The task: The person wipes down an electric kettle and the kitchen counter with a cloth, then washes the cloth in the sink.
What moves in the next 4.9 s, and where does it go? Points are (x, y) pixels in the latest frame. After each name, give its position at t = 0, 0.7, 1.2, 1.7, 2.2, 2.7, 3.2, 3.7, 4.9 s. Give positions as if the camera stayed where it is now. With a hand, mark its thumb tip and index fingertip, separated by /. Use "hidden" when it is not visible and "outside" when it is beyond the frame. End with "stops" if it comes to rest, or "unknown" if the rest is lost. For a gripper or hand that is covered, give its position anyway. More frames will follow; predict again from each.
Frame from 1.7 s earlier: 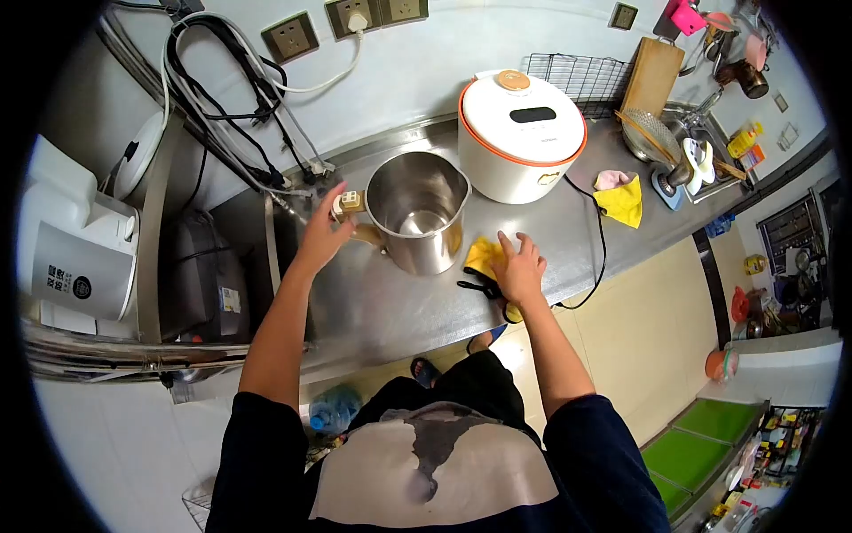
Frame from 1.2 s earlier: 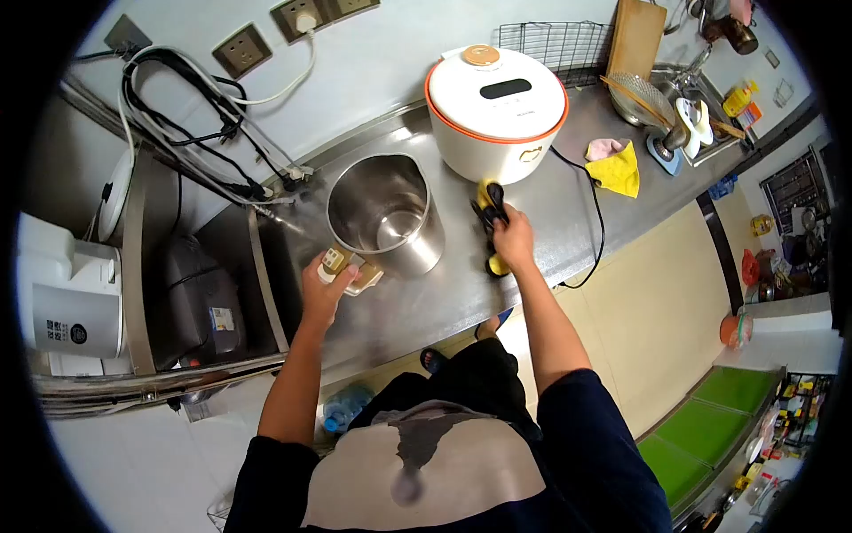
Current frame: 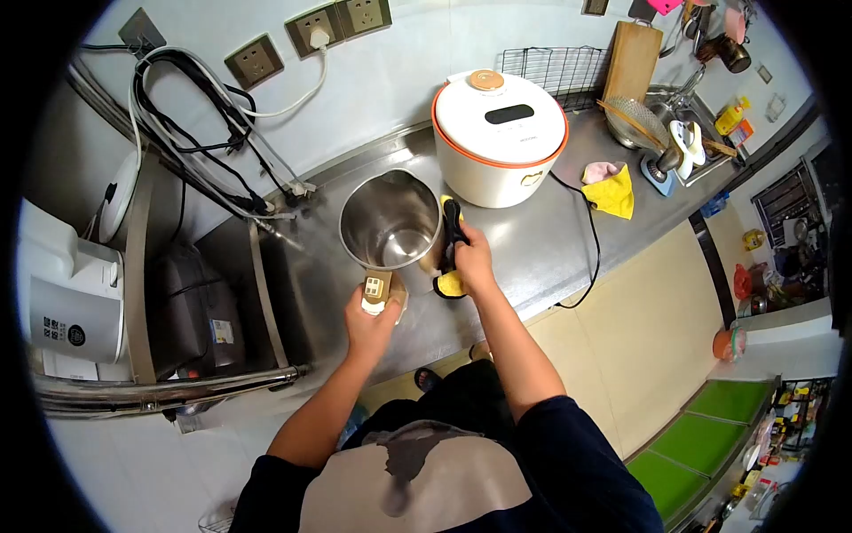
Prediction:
stainless steel kettle: (393, 229) (390, 231) (390, 233) (386, 231) (387, 231) (386, 229) (377, 234) (369, 238) (374, 227)
yellow cloth with black trim: (451, 248) (442, 288) (452, 277) (428, 280) (447, 290) (451, 300) (450, 309) (450, 284) (396, 286)
left hand: (395, 299)/(385, 290) (396, 300)/(388, 292) (401, 302)/(390, 291) (399, 306)/(365, 274) (397, 307)/(369, 275) (399, 307)/(368, 276) (397, 318)/(366, 283) (382, 313)/(352, 284) (395, 309)/(364, 281)
right hand: (455, 245)/(450, 225) (442, 279)/(459, 259) (450, 282)/(456, 258) (423, 310)/(426, 281) (451, 308)/(454, 286) (452, 295)/(457, 285) (454, 306)/(454, 293) (469, 274)/(440, 238) (387, 288)/(372, 258)

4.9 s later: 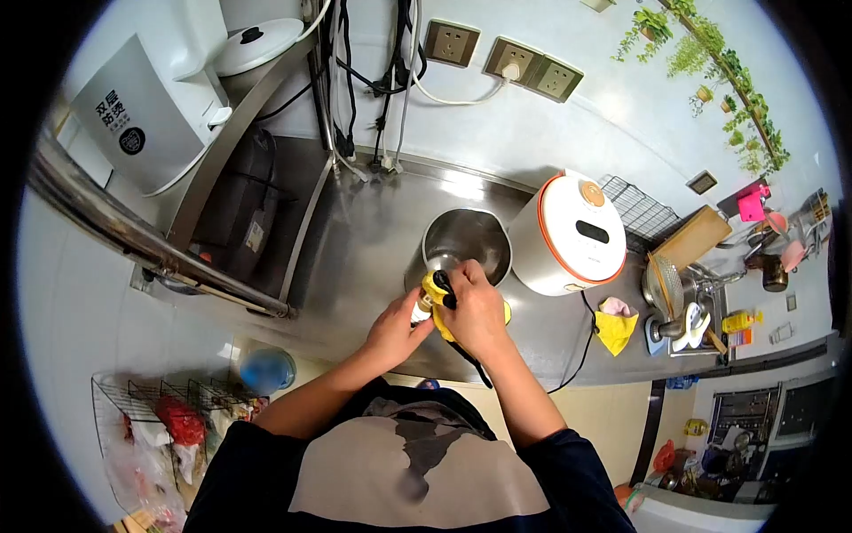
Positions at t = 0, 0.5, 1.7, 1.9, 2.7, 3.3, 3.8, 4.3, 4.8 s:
yellow cloth with black trim: (453, 309) (441, 318) (478, 344) (458, 317) (480, 340) (481, 358) (417, 363) (460, 344) (463, 306)
left hand: (430, 323)/(418, 285) (428, 326)/(421, 294) (436, 316)/(422, 289) (432, 318)/(420, 289) (437, 314)/(423, 290) (437, 315)/(421, 288) (416, 349)/(417, 329) (426, 316)/(422, 286) (432, 316)/(425, 280)
right hand: (444, 306)/(448, 277) (439, 308)/(440, 283) (473, 330)/(480, 311) (451, 304)/(464, 279) (476, 320)/(480, 308) (477, 342)/(483, 329) (420, 351)/(422, 336) (457, 316)/(467, 310) (445, 318)/(451, 288)

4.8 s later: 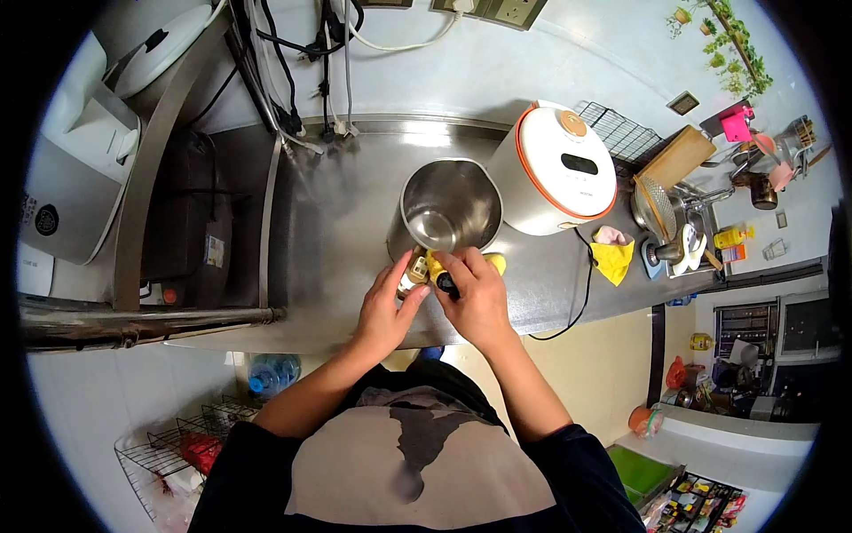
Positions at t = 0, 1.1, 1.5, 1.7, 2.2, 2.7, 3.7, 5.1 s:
stainless steel kettle: (447, 215) (447, 214) (448, 214) (448, 216) (443, 215) (475, 229) (458, 242) (457, 239)
yellow cloth with black trim: (457, 273) (463, 306) (447, 278) (443, 277) (442, 322) (512, 336) (523, 318) (533, 304)
left hand: (424, 290)/(408, 252) (425, 288)/(407, 251) (425, 288)/(408, 250) (426, 289)/(409, 250) (410, 299)/(401, 264) (494, 311)/(496, 290) (487, 291)/(472, 288) (486, 288)/(473, 287)
right hand: (440, 290)/(439, 257) (458, 280)/(462, 259) (446, 288)/(442, 259) (449, 287)/(443, 258) (431, 303)/(443, 284) (522, 299)/(524, 292) (531, 278)/(534, 275) (533, 261)/(542, 260)

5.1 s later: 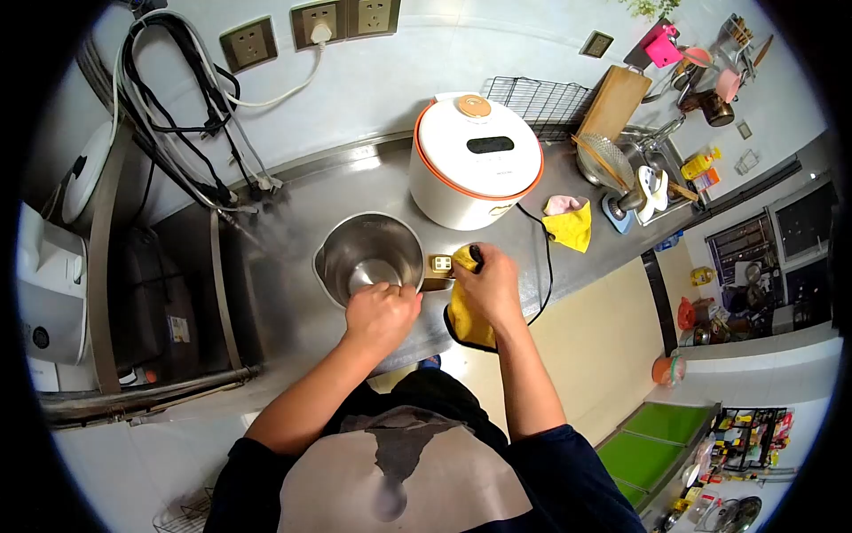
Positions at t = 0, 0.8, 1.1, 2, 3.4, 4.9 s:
stainless steel kettle: (371, 263) (371, 261) (373, 262) (372, 260) (365, 239) (366, 237)
yellow cloth with black trim: (470, 304) (456, 300) (468, 271) (481, 287) (434, 310) (425, 308)
left hand: (417, 301)/(402, 303) (418, 298)/(404, 302) (415, 298)/(404, 302) (413, 296)/(404, 301) (378, 293)/(373, 284) (379, 283)/(373, 279)
right hand: (457, 261)/(469, 256) (451, 304)/(452, 282) (448, 293)/(441, 273) (468, 293)/(465, 273) (412, 288)/(419, 278) (415, 261)/(421, 261)

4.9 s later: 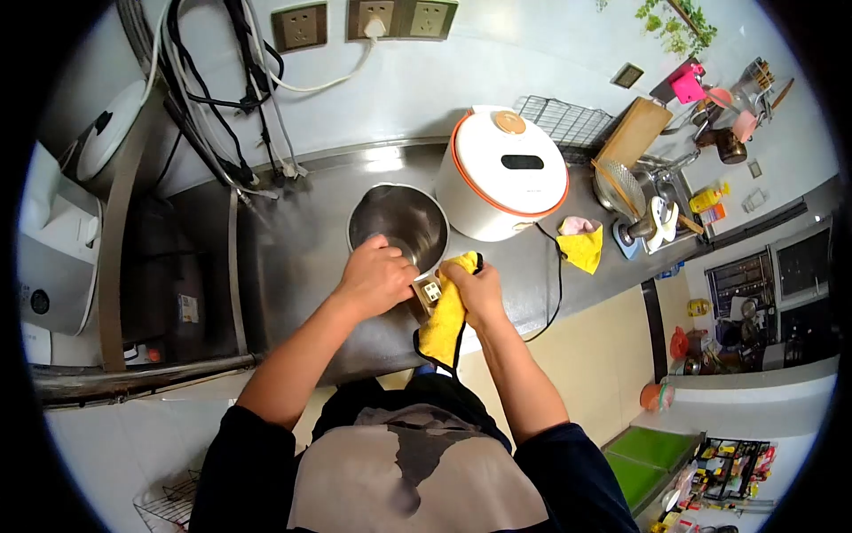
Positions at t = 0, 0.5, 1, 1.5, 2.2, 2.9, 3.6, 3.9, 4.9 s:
yellow cloth with black trim: (447, 313) (455, 309) (482, 323) (461, 317) (454, 333) (453, 321) (445, 326) (469, 311) (455, 327)
left hand: (406, 284)/(401, 279) (409, 287)/(402, 280) (408, 288)/(403, 277) (409, 286)/(401, 279) (422, 283)/(410, 276) (422, 277)/(412, 270) stops
right hand: (443, 266)/(447, 266) (435, 277)/(443, 271) (486, 282)/(486, 281) (445, 309)/(454, 296) (463, 298)/(464, 296) (465, 283)/(469, 278) (458, 287)/(464, 284) (466, 272)/(470, 264) (465, 291)/(468, 287)

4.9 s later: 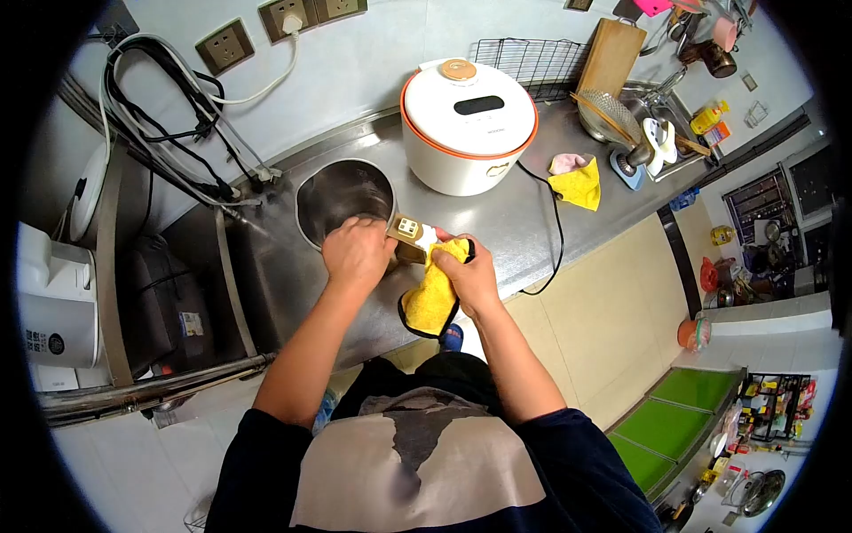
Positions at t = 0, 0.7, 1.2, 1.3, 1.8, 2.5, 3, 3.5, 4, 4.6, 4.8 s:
stainless steel kettle: (347, 211) (347, 210) (347, 208) (347, 208) (347, 208) (346, 207) (345, 208) (345, 207) (345, 207) (343, 227) (342, 233)
yellow cloth with black trim: (434, 289) (419, 286) (422, 283) (424, 280) (442, 274) (422, 281) (426, 269) (428, 266) (448, 271) (429, 270) (430, 266)
left hand: (390, 241)/(378, 237) (391, 240)/(379, 234) (391, 240)/(378, 235) (391, 240)/(378, 234) (391, 240)/(377, 233) (390, 239)/(378, 233) (391, 237)/(378, 231) (390, 235)/(380, 234) (391, 236)/(379, 232) (408, 240)/(398, 198) (407, 233)/(403, 204)
right hand: (437, 249)/(440, 244) (428, 244)/(436, 241) (429, 243)/(436, 240) (431, 237)/(437, 235) (444, 237)/(447, 232) (427, 242)/(438, 238) (434, 231)/(445, 230) (435, 221)/(442, 219) (460, 228)/(459, 228) (439, 231)/(443, 224) (438, 226)/(443, 220)

